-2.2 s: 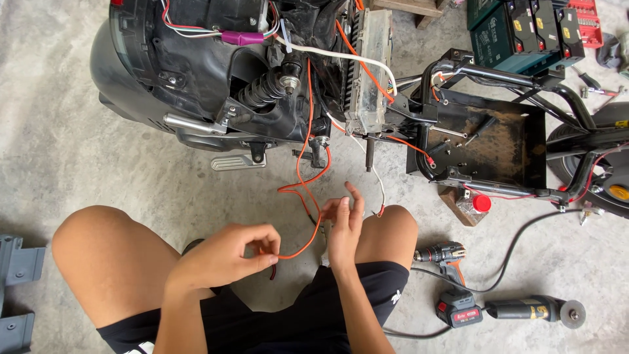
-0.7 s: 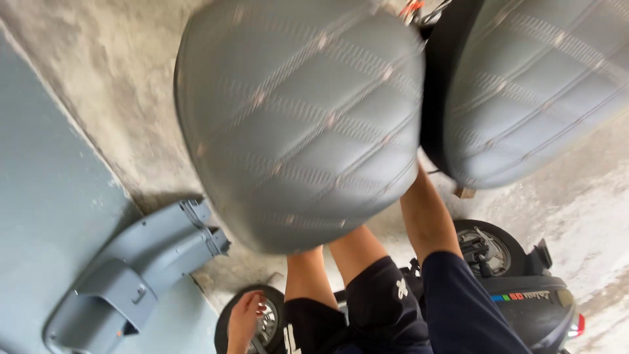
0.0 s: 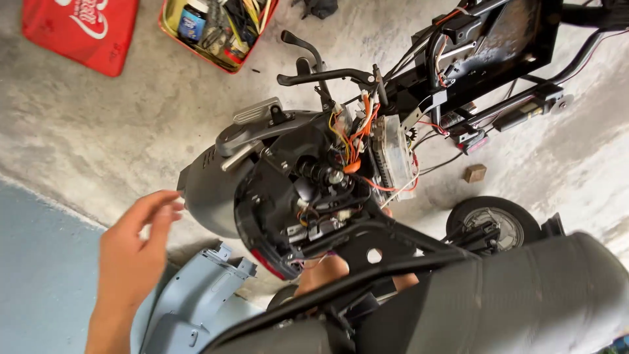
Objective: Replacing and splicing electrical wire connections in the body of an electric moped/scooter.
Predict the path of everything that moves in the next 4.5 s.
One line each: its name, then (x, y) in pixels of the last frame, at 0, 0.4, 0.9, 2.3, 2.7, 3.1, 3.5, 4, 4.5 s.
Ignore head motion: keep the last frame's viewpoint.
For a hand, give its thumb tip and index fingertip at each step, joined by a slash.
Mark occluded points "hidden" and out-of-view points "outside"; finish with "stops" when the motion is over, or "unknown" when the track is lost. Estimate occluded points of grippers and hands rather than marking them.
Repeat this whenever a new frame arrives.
orange-sleeved wiring harness: (356, 148) (356, 148) (348, 146) (350, 132) (355, 130) (363, 129) stops
left hand: (166, 208)/(172, 195) (313, 129)/(317, 126) (345, 133)/(349, 136) (363, 152)/(345, 155) (368, 150)/(349, 152) (355, 132)/(348, 134) (340, 137)/(338, 135) (354, 145)/(337, 144) (350, 137)/(337, 141)
right hand: (374, 184)/(358, 183) (369, 217)/(354, 217) (353, 238)/(354, 231) (350, 224)/(348, 217) (354, 217)/(354, 207) (354, 224)/(354, 222) (359, 227)/(362, 228) (364, 213)/(367, 213) (363, 216)/(367, 218)

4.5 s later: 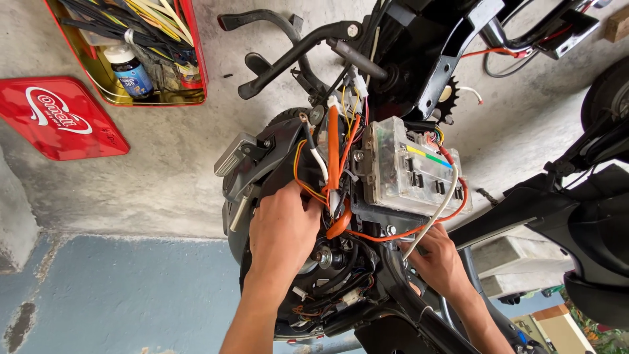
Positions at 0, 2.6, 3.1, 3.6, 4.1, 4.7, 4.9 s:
long orange wire: hidden hidden (453, 215) (434, 222) (440, 218) (448, 213) (446, 215)
orange-sleeved wiring harness: (333, 180) hidden (356, 151) (338, 156) (343, 160) (330, 149) (329, 147)
right hand: (402, 247)/(410, 244) (379, 232)/(376, 226) (416, 255)/(418, 245) (412, 239)/(415, 228) (410, 235)/(416, 220) (425, 229)/(428, 223) (429, 230)/(432, 225)

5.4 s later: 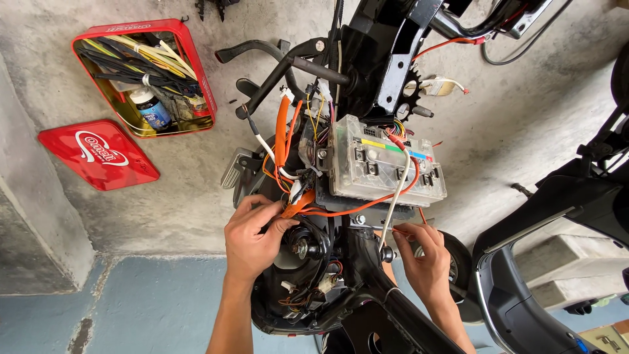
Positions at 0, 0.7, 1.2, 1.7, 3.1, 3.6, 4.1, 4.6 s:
long orange wire: (424, 220) (484, 243) (467, 244) (506, 242) outside outside (525, 260) (465, 217)
orange-sleeved wiring harness: (283, 169) (289, 172) (286, 167) (297, 169) hidden hidden hidden hidden
left hand: (295, 218)/(284, 202) (303, 219)/(291, 203) (299, 215)/(291, 201) (312, 221)/(303, 209) outside outside (450, 270)/(442, 247) (395, 232)/(407, 226)
right hand: (396, 236)/(399, 228) (422, 253)/(435, 254) (413, 260)/(421, 260) (442, 246)/(457, 249) outside outside (597, 266)/(588, 263) (522, 222)/(520, 217)

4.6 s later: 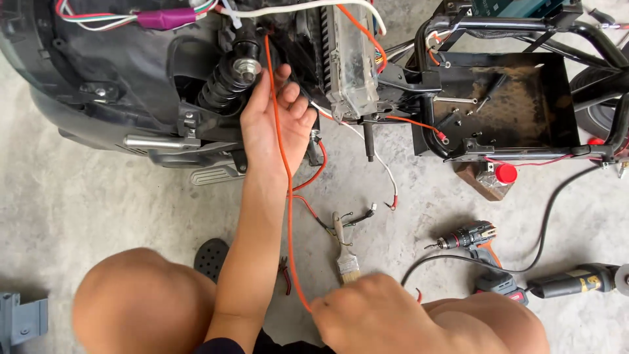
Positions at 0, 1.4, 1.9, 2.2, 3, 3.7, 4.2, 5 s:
long orange wire: (291, 236) (484, 189) (375, 198) (380, 201) (381, 202) (381, 203) (378, 207) (379, 207)
left hand: (262, 73)/(284, 71) (329, 71)/(366, 76) (339, 185)/(342, 152) (362, 189)/(378, 173) (360, 191)/(376, 177) (358, 192)/(373, 176) stops
right hand: (335, 329)/(338, 318) outside/(615, 170) (483, 84)/(478, 71) (419, 94)/(412, 83) (427, 104)/(418, 85) (441, 101)/(426, 94) (432, 120)/(420, 116) (430, 124)/(423, 119)

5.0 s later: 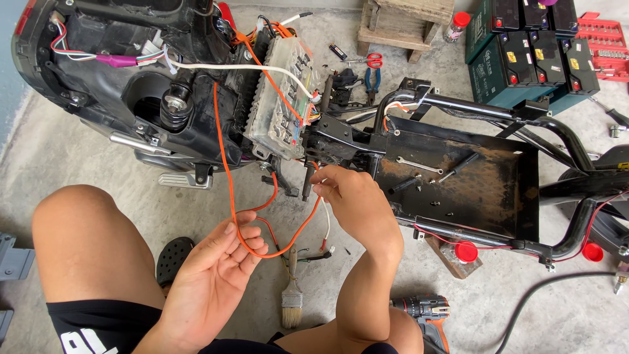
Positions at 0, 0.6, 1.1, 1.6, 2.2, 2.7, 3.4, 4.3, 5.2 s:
long orange wire: (244, 244) (244, 244) (243, 244) (231, 252) (213, 252) (168, 230) (190, 204) (143, 223) (125, 206)
left hand: (225, 228)/(250, 218) (226, 227)/(251, 217) (225, 227)/(249, 219) (213, 232)/(235, 229) (194, 224)/(215, 218) (149, 225)/(180, 222) (162, 250)/(136, 209) (34, 218)/(73, 213) (105, 176)/(130, 164)
right hand: (316, 186)/(316, 180) (319, 187)/(317, 180) (316, 182)/(315, 177) (297, 117)/(303, 109) (318, 131)/(325, 109) (169, 164)/(155, 161) (159, 170)/(161, 163) (200, 192)/(192, 173) (151, 214)/(149, 174)

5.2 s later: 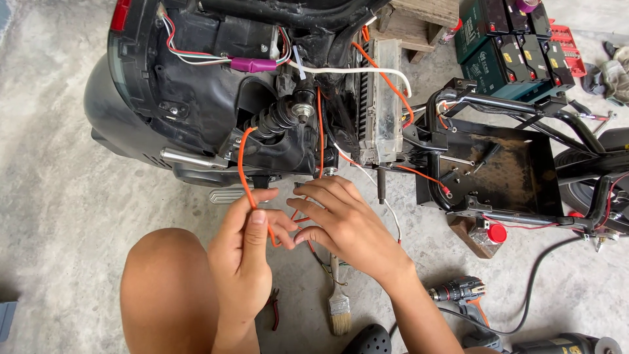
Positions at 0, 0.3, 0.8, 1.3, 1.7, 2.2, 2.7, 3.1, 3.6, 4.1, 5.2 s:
long orange wire: (277, 241) (281, 229) (292, 229) (296, 229) (296, 230) (286, 240) (266, 231) (268, 221) (287, 220) (287, 218) (301, 200)
thick white wire: (354, 70) (354, 70) (354, 70) (354, 70) (354, 70) (326, 74) (330, 71) (327, 74) (332, 69) (352, 64) (307, 68)
left hand: (259, 211)/(273, 194) (268, 211)/(280, 204) (283, 211)/(287, 194) (285, 211)/(275, 184) (273, 210)/(277, 188) (263, 214)/(273, 194) (244, 208)/(257, 192) (258, 206)/(266, 201) (274, 212)/(270, 208) (278, 212)/(273, 207) (282, 197)/(288, 194)
right hand: (299, 246)/(293, 203) (296, 251)/(304, 220) (295, 255)/(299, 224) (292, 256)/(297, 224) (293, 254)/(302, 224) (327, 80)/(332, 65) (342, 81)/(331, 56) (340, 79)/(324, 57) (341, 70)/(332, 53) (367, 68)/(361, 57) (321, 85)/(313, 68)

